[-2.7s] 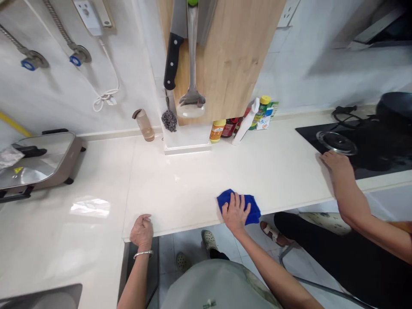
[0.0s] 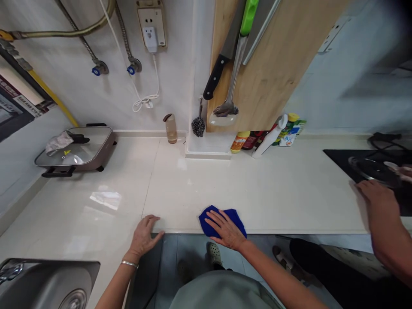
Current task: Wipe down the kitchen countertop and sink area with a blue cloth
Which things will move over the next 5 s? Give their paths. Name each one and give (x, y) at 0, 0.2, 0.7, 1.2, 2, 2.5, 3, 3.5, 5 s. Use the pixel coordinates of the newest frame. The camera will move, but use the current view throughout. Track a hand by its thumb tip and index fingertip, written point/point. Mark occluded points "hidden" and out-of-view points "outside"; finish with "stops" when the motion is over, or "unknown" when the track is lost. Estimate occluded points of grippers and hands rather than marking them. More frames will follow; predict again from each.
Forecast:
blue cloth: (222, 222) (243, 221) (254, 194) (231, 172) (177, 167) (187, 187) (222, 210) (246, 221) (262, 191)
left hand: (162, 230)/(159, 220) (171, 224)/(170, 220) (159, 209)/(164, 215) (159, 210)/(164, 217) (158, 211)/(164, 220) (159, 211)/(163, 218) stops
right hand: (213, 236)/(205, 220) (233, 234)/(226, 218) (243, 194)/(242, 183) (219, 170)/(225, 161) (167, 175)/(166, 163) (175, 197)/(174, 181) (213, 222)/(207, 204) (233, 230)/(232, 211) (248, 187)/(255, 178)

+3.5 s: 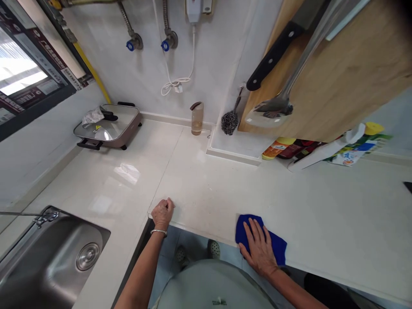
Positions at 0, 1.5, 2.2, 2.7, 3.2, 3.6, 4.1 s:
blue cloth: (260, 239) (289, 210) (214, 169) (199, 160) (210, 195) (236, 234) (197, 226)
left hand: (169, 200)/(172, 208) (169, 199)/(171, 207) (167, 199)/(170, 208) (166, 199)/(170, 210) (167, 202)/(171, 210) (131, 259)/(133, 250) outside/(108, 295)
right hand: (241, 243)/(245, 224) (271, 201)/(284, 193) (200, 173)/(203, 160) (186, 166)/(188, 154) (198, 204)/(196, 187) (222, 245)/(217, 226) (185, 234)/(181, 218)

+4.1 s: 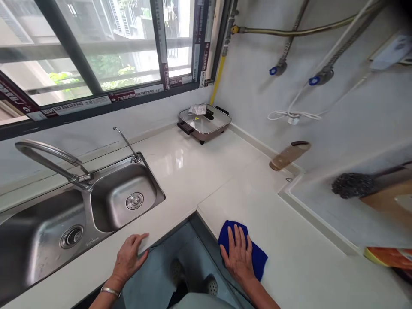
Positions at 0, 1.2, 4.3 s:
blue cloth: (242, 249) (182, 167) (154, 230)
left hand: (146, 247)/(148, 234) (144, 256)/(146, 239) outside
right hand: (223, 245)/(231, 228) (171, 170)/(174, 161) (152, 253)/(135, 239)

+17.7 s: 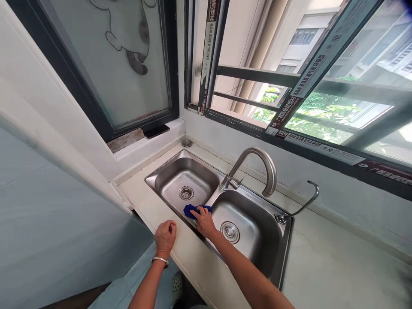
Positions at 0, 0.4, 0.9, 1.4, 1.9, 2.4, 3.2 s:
blue cloth: (197, 211) (207, 236) (275, 295) (303, 273) (319, 239) (295, 289) (307, 302)
right hand: (199, 224)/(190, 212) (219, 250)/(204, 236) outside/(265, 293) (311, 295)/(297, 267) (307, 244)/(312, 230) (300, 289)/(294, 272) (311, 291)/(307, 286)

